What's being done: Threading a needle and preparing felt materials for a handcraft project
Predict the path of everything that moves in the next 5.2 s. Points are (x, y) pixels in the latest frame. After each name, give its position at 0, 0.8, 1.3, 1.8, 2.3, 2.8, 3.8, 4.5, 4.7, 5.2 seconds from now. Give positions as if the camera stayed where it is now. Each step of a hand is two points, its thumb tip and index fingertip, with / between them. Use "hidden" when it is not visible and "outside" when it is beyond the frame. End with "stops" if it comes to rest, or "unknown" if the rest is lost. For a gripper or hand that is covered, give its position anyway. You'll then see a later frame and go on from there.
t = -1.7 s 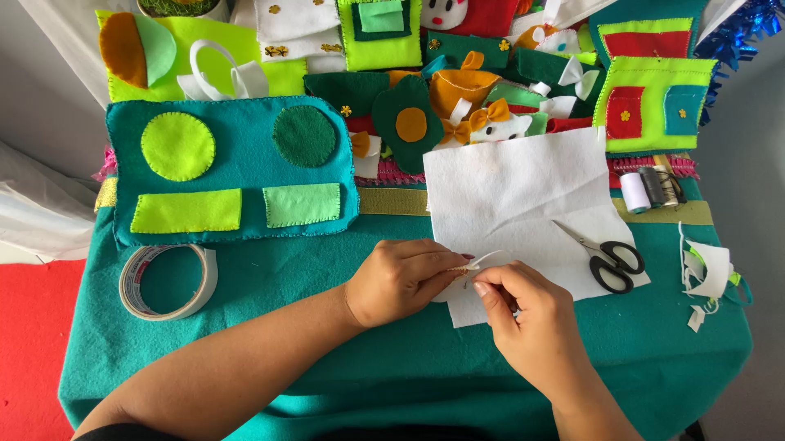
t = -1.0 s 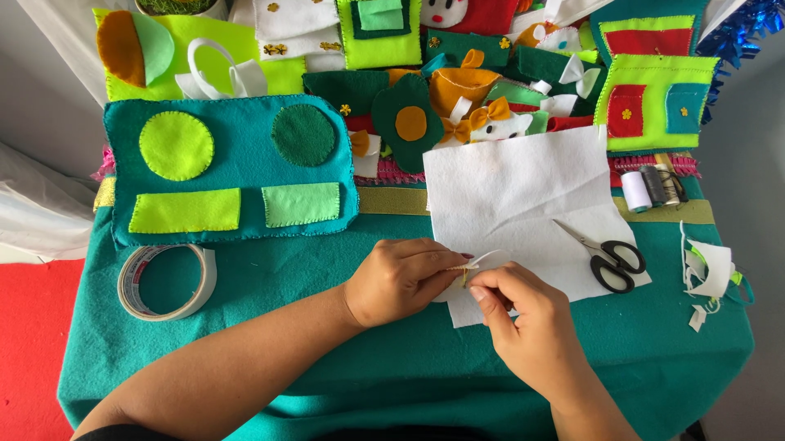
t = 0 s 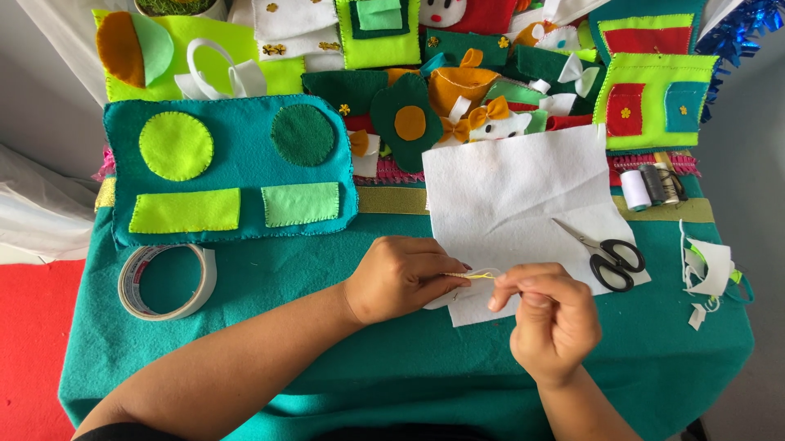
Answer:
strand of yellow thread: (478, 277) (462, 271) (463, 274) (459, 267) (460, 268) hidden hidden (464, 274) stops
left hand: (464, 284)/(468, 269) (461, 273)/(468, 261) (462, 274)/(466, 265) (459, 269)/(464, 260) (461, 271)/(466, 262) (458, 274)/(467, 259) (460, 277)/(469, 267) (451, 271)/(468, 259) (451, 268)/(468, 255) (456, 275)/(468, 262)
right hand: (535, 292)/(525, 287) (484, 295)/(476, 294) (475, 294)/(469, 294) (476, 294)/(473, 300) (474, 291)/(471, 299) (475, 293)/(472, 302) (499, 264)/(496, 258) (501, 284)/(493, 268) (494, 290)/(488, 288) (490, 284)/(480, 282)

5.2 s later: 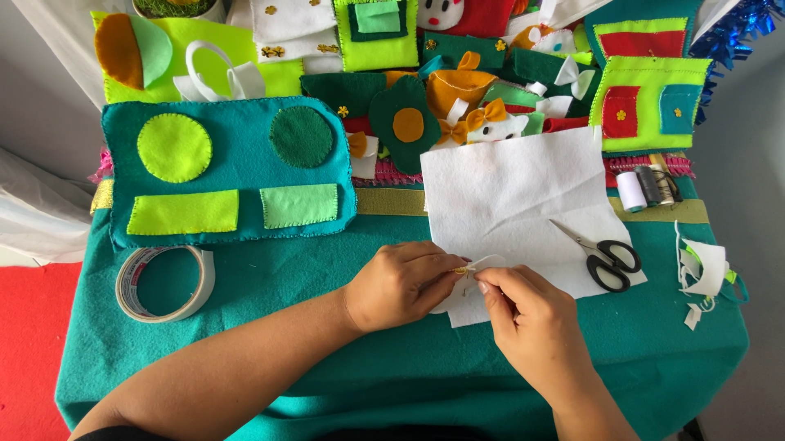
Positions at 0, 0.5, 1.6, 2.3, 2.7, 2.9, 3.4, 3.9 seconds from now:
sewing needle: (466, 283) (465, 281) hidden (462, 274) (465, 273) (467, 264) (468, 272) (470, 280)
strand of yellow thread: (465, 272) (464, 275) (500, 299) (458, 277) hidden hidden hidden (470, 276)
right hand: (489, 284)/(479, 282) (477, 296)/(469, 289) (558, 334)/(550, 336) (470, 292)/(461, 285) (469, 290)/(460, 289) (466, 287)/(474, 278) (499, 272)/(485, 274) (488, 285)/(481, 283)

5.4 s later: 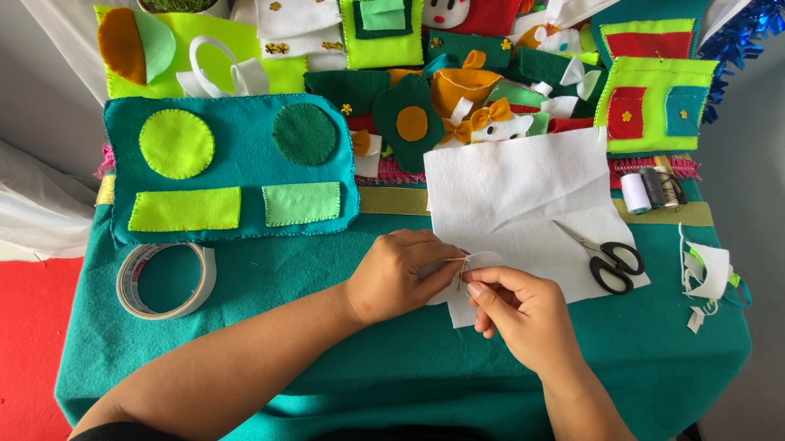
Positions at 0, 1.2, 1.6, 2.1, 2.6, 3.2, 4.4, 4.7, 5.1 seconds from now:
small rounded white felt piece: (459, 277) (461, 278) (459, 291) (463, 293) (467, 288) (466, 284) (466, 271) stops
black-handled scissors: (604, 256) (604, 256) (604, 256) (604, 256) (604, 256) (604, 256) (602, 261) (625, 249) (548, 325)
sewing needle: (462, 276) (467, 273) (465, 257) hidden hidden hidden hidden hidden hidden
strand of yellow thread: (460, 274) hidden hidden (473, 279) (501, 282) (502, 283) (466, 266) (464, 266) hidden
left hand: (462, 264)/(463, 256) (462, 272)/(464, 266) (461, 275)/(465, 268) (463, 279)/(467, 272) (465, 280)/(466, 270) (463, 271)/(466, 262) (457, 273)/(473, 227) (459, 279)/(473, 230) (457, 275)/(482, 250)
right hand: (473, 289)/(461, 282) (474, 289)/(464, 292) (471, 280)/(486, 265) (505, 275)/(492, 274) (580, 311)/(577, 308) (590, 306)/(586, 304) (608, 277)/(627, 259) (630, 277)/(635, 266) (555, 361)/(574, 320)

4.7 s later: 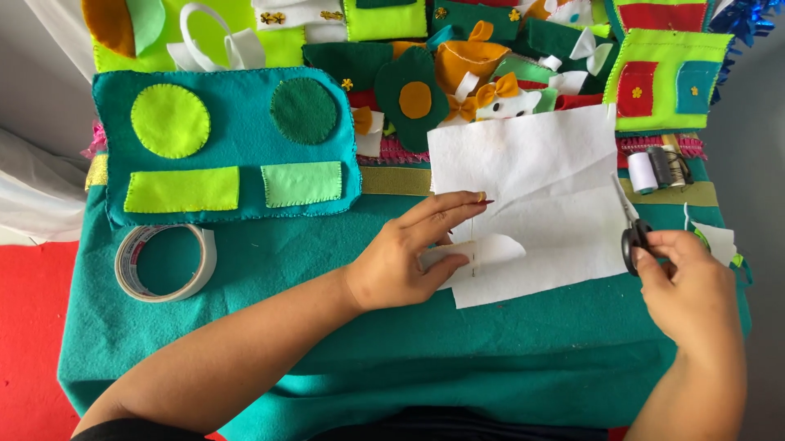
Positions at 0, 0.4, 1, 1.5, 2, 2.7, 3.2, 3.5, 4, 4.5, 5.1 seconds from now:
small rounded white felt piece: (473, 257) (479, 254) (492, 254) (489, 248) (491, 272) (502, 318) (467, 232) (485, 231) (481, 227) (465, 231) (469, 227)
black-handled scissors: (634, 228) (561, 303) (543, 286) (579, 268) (664, 229) stops
sewing needle: hidden hidden hidden hidden hidden (507, 227) (634, 192) (530, 210) (558, 196) (534, 224) hidden
strand of yellow thread: (473, 245) hidden hidden hidden hidden (504, 236) hidden hidden hidden hidden hidden
left hand: (468, 258)/(484, 208) (466, 254)/(493, 228) (474, 262)/(503, 244) (473, 258)/(497, 239) (470, 259)/(486, 205) (485, 299)/(506, 249) (431, 239)/(445, 236) (473, 270)/(477, 232) (475, 271)/(484, 230) (452, 273)/(460, 217) (497, 288)/(511, 255)
right hand: (637, 256)/(642, 245) (562, 339)/(582, 299) (528, 321)/(544, 292) (549, 316)/(563, 275) (615, 264)/(615, 255) (536, 198)/(497, 197) (627, 199)/(600, 221) (507, 256)/(549, 244) (526, 240)/(566, 240) (490, 262)/(534, 254) (503, 280)/(503, 308)

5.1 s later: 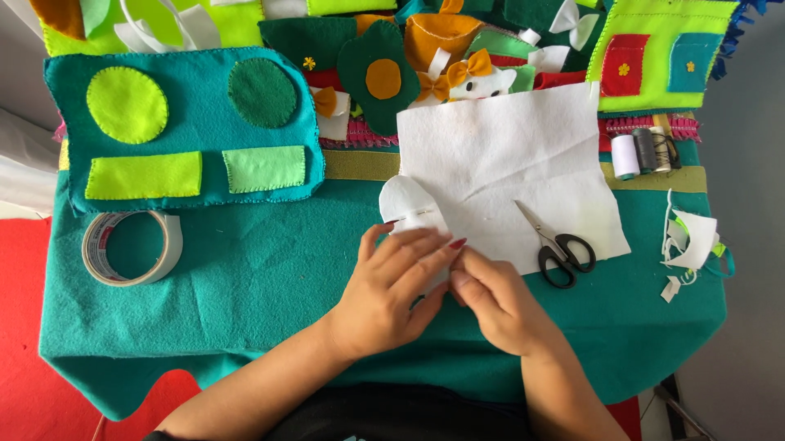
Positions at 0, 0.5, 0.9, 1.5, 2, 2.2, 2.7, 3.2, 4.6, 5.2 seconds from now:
sewing needle: hidden hidden hidden (443, 261) hidden hidden hidden hidden (451, 283) (452, 285)
strand of yellow thread: hidden hidden hidden hidden (477, 245) (538, 241) (648, 234) stops
left hand: (448, 281)/(459, 249) (429, 272)/(443, 234) (428, 262)/(440, 232) (432, 263)/(443, 233) (429, 261)/(437, 231) (430, 260)/(435, 230) (435, 263)/(439, 229) (437, 269)/(450, 266) (448, 283)/(457, 273) (465, 304)/(464, 277)
right hand: (456, 273)/(457, 299) (455, 259)/(450, 287) (456, 260)/(451, 239) (452, 256)/(449, 258) (500, 236)/(491, 246) (623, 219)/(619, 219) (720, 245)/(727, 232) (742, 213)/(699, 225) (704, 189)/(686, 203) (563, 222)/(565, 226)

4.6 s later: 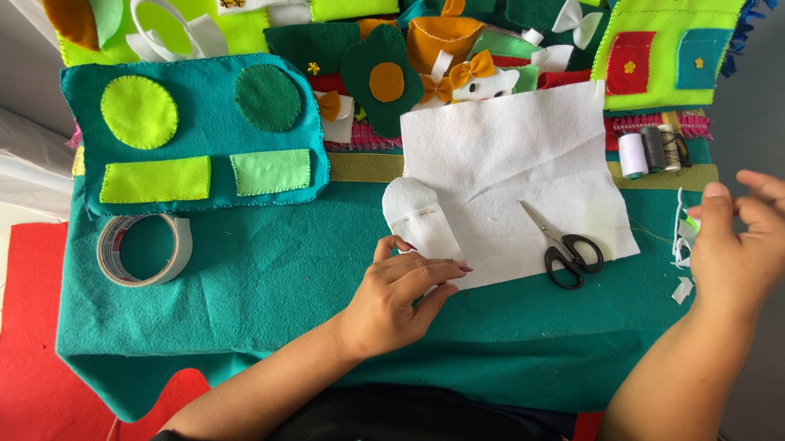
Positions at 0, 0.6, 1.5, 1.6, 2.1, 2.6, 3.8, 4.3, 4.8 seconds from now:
large white felt sheet: (513, 185) (513, 185) (513, 185) (513, 185) (513, 185) (513, 185) (514, 223) (515, 202) (515, 202)
sewing needle: (455, 283) (456, 285) hidden hidden hidden (452, 267) stops
left hand: (452, 283)/(461, 273) (469, 304)/(467, 276) (468, 299)/(470, 278) (466, 299)/(470, 275) (466, 298)/(469, 274) (459, 288)/(463, 262) (460, 284)/(463, 255) stops
right hand: (716, 187)/(697, 202) (569, 221)/(571, 226) (464, 267)/(457, 248) (463, 268)/(457, 248) (464, 268)/(457, 247) (613, 129)/(622, 112) (592, 209)/(585, 211) (466, 102)/(489, 95) (449, 129)/(466, 114)

